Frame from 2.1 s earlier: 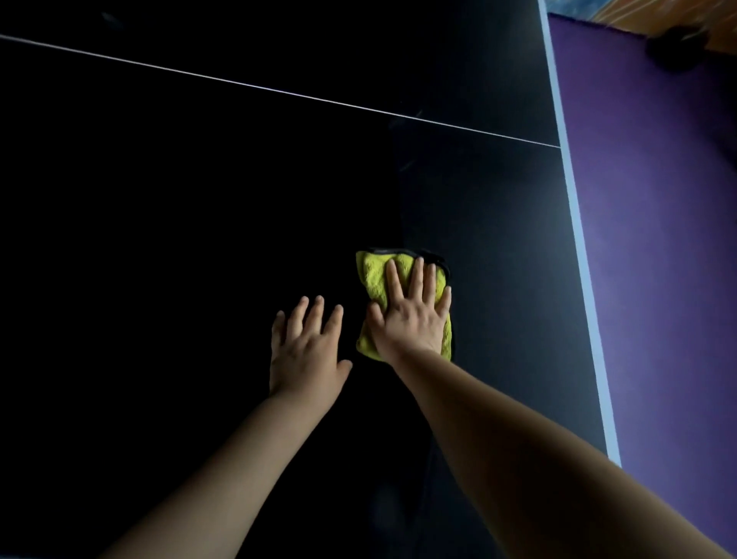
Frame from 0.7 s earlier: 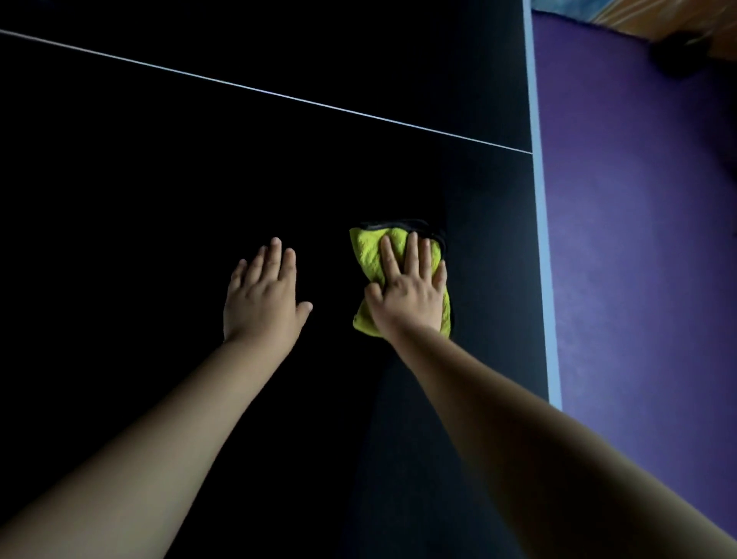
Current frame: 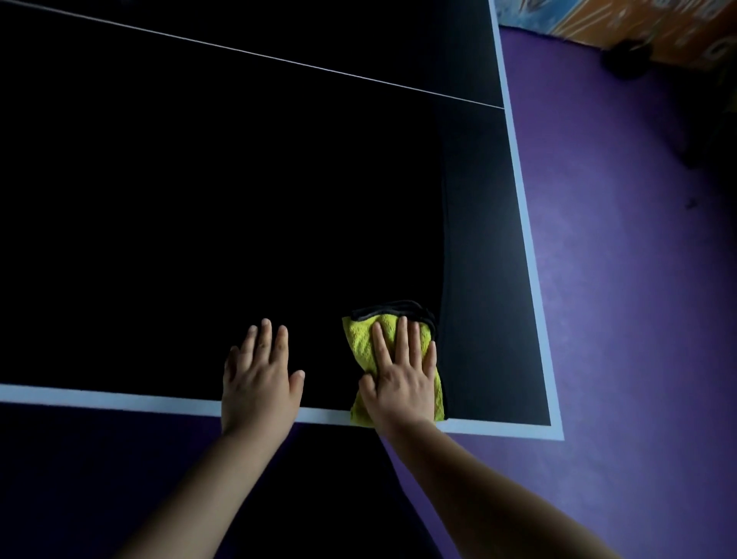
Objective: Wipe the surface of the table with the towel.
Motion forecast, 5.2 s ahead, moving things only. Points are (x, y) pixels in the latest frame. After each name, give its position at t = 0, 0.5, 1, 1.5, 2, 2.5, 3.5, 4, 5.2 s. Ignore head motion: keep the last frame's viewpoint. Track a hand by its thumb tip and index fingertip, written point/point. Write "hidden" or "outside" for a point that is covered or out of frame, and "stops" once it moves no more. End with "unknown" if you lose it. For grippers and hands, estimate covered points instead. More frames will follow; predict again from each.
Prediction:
yellow-green towel with dark trim: (394, 362) (435, 338) (447, 186) (443, 98) (474, 137) (489, 253) (519, 347) (509, 200) (486, 117)
left hand: (296, 382)/(274, 334) (359, 334)/(339, 288) (427, 228)/(408, 179) (427, 208)/(415, 158) (432, 211)/(418, 162) (441, 248)/(425, 220) (472, 307)/(460, 269) (478, 212)/(459, 163) (436, 141)/(425, 136)
right hand: (365, 374)/(377, 321) (408, 338)/(428, 295) (424, 183)/(437, 153) (426, 97)/(433, 75) (456, 140)/(460, 111) (467, 256)/(475, 219) (493, 355)/(501, 308) (490, 201)/(493, 170) (469, 118)/(479, 94)

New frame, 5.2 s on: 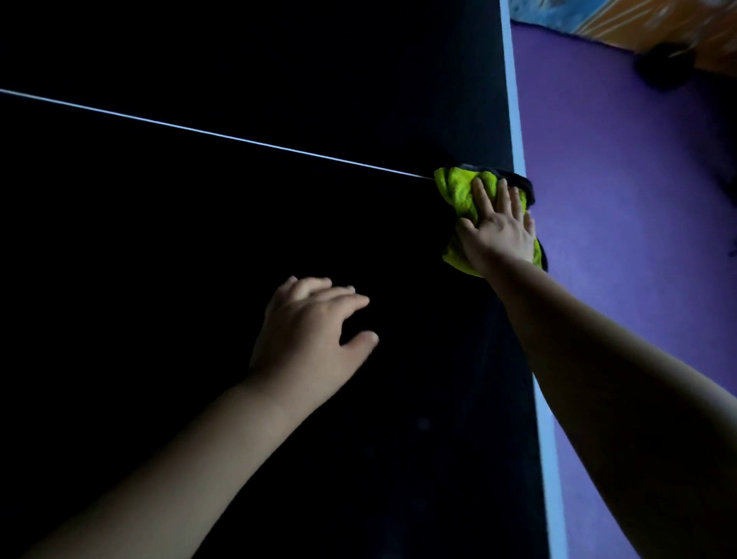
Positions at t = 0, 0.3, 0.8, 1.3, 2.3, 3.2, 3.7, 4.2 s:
yellow-green towel with dark trim: (491, 220) (377, 183) (67, 161) (180, 232) (490, 319) (23, 259) (30, 411) (423, 380)
left hand: (381, 330)/(369, 295) (151, 291)/(150, 252) outside (130, 360)/(82, 278) (300, 427)/(285, 333) outside outside (311, 504)/(301, 404)
right hand: (461, 221)/(480, 178) (337, 168)/(374, 140) (4, 163)/(23, 111) (142, 243)/(140, 183) (459, 312)/(494, 273) outside/(1, 199) outside (388, 388)/(407, 326)

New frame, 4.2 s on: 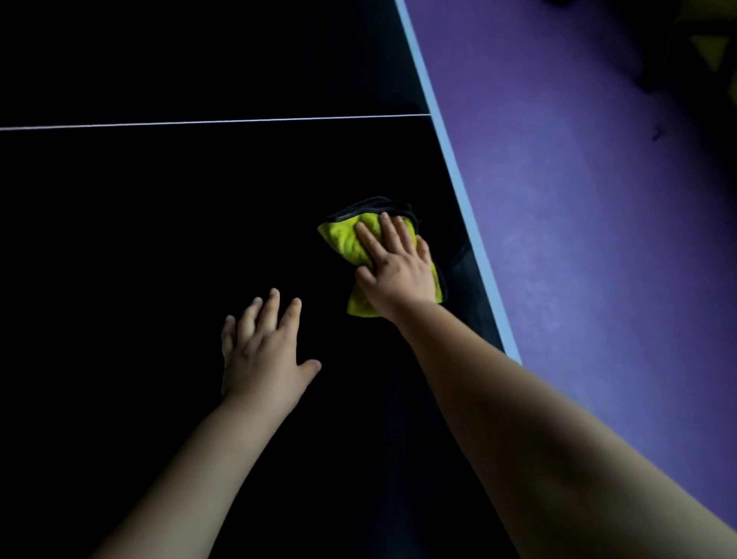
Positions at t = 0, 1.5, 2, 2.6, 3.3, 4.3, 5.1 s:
yellow-green towel with dark trim: (383, 257) outside (148, 450) (486, 399) (269, 492) outside outside
left hand: (322, 350)/(294, 285) outside outside (329, 524)/(321, 459) outside outside outside
right hand: (358, 270)/(360, 221) outside (117, 481)/(112, 407) (456, 410)/(467, 354) (229, 489)/(273, 427) outside outside/(545, 520)

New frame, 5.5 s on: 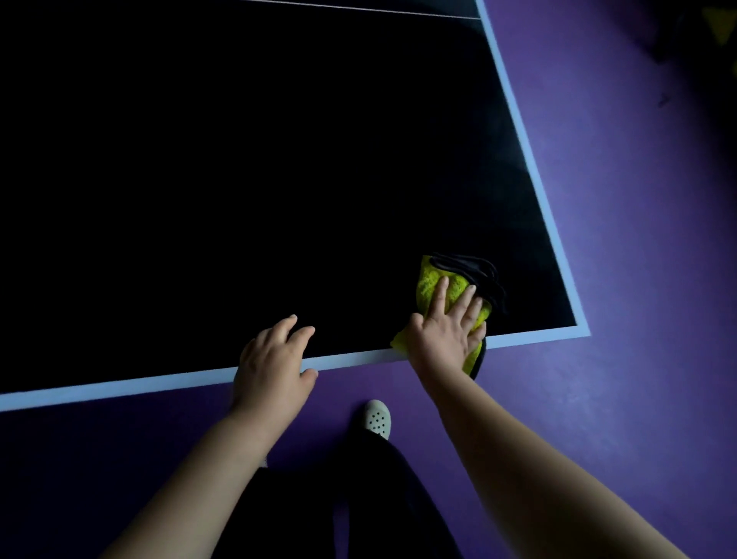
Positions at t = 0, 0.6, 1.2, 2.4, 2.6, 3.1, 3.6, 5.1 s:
yellow-green towel with dark trim: (446, 315) (129, 349) (60, 357) outside outside outside outside outside
left hand: (310, 364)/(308, 320) outside outside outside outside outside outside outside
right hand: (419, 317)/(451, 276) (84, 365)/(117, 302) (46, 389)/(48, 313) outside outside outside outside outside

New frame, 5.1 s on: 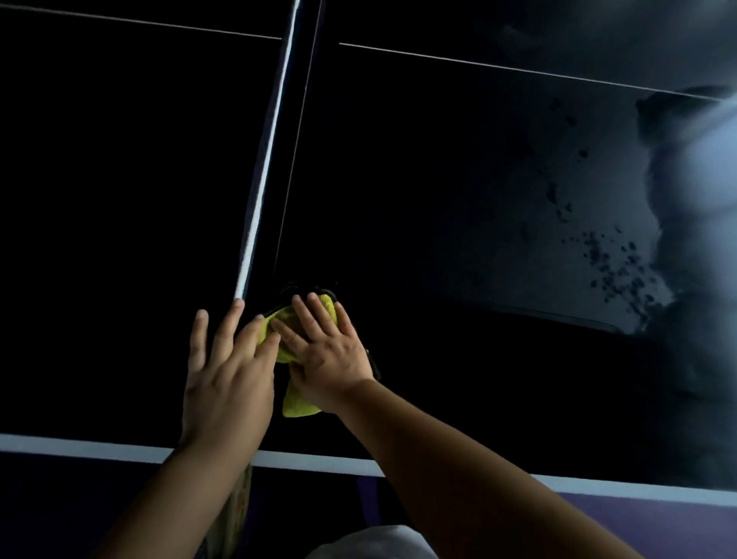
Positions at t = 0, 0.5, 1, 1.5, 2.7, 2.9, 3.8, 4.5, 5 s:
yellow-green towel with dark trim: (313, 352) (559, 313) (675, 300) (446, 267) (612, 239) (670, 242) (367, 165) (639, 171) (552, 130)
left hand: (262, 381)/(264, 341) (447, 355)/(450, 316) (461, 339)/(463, 302) (298, 311)/(291, 286) (465, 259)/(452, 242) (466, 247)/(450, 234) (443, 253)/(430, 254) (461, 229)/(452, 227) (405, 152)/(398, 146)
right hand: (288, 361)/(275, 316) (547, 323)/(547, 276) (653, 294)/(683, 265) (420, 267)/(447, 222) (595, 241)/(607, 204) (655, 238)/(674, 209) (353, 173)/(344, 135) (625, 169)/(642, 140) (529, 127)/(562, 95)

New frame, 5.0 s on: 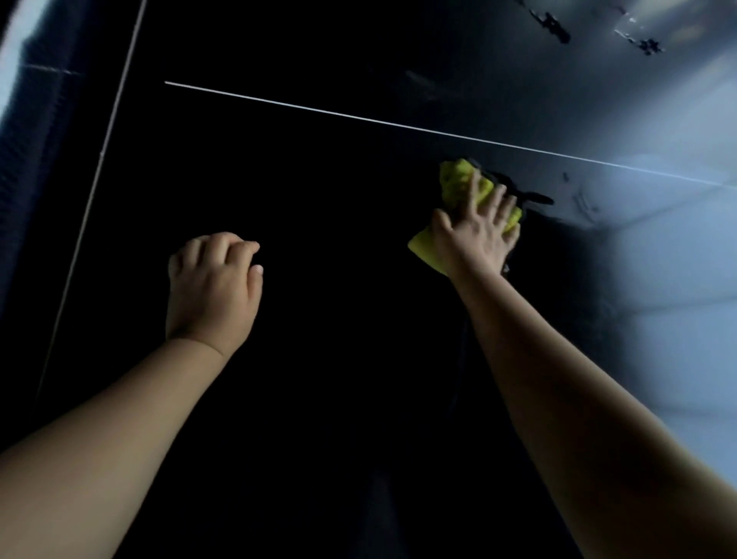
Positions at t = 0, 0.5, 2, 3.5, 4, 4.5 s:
yellow-green towel with dark trim: (468, 218) (270, 172) (272, 143) (690, 528) outside outside
left hand: (254, 265)/(249, 249) (255, 268)/(247, 254) (255, 264)/(250, 252) (570, 537)/(545, 510) outside outside
right hand: (438, 213)/(478, 173) (246, 180)/(232, 132) (252, 147)/(240, 99) (659, 505)/(716, 490) outside outside/(394, 511)

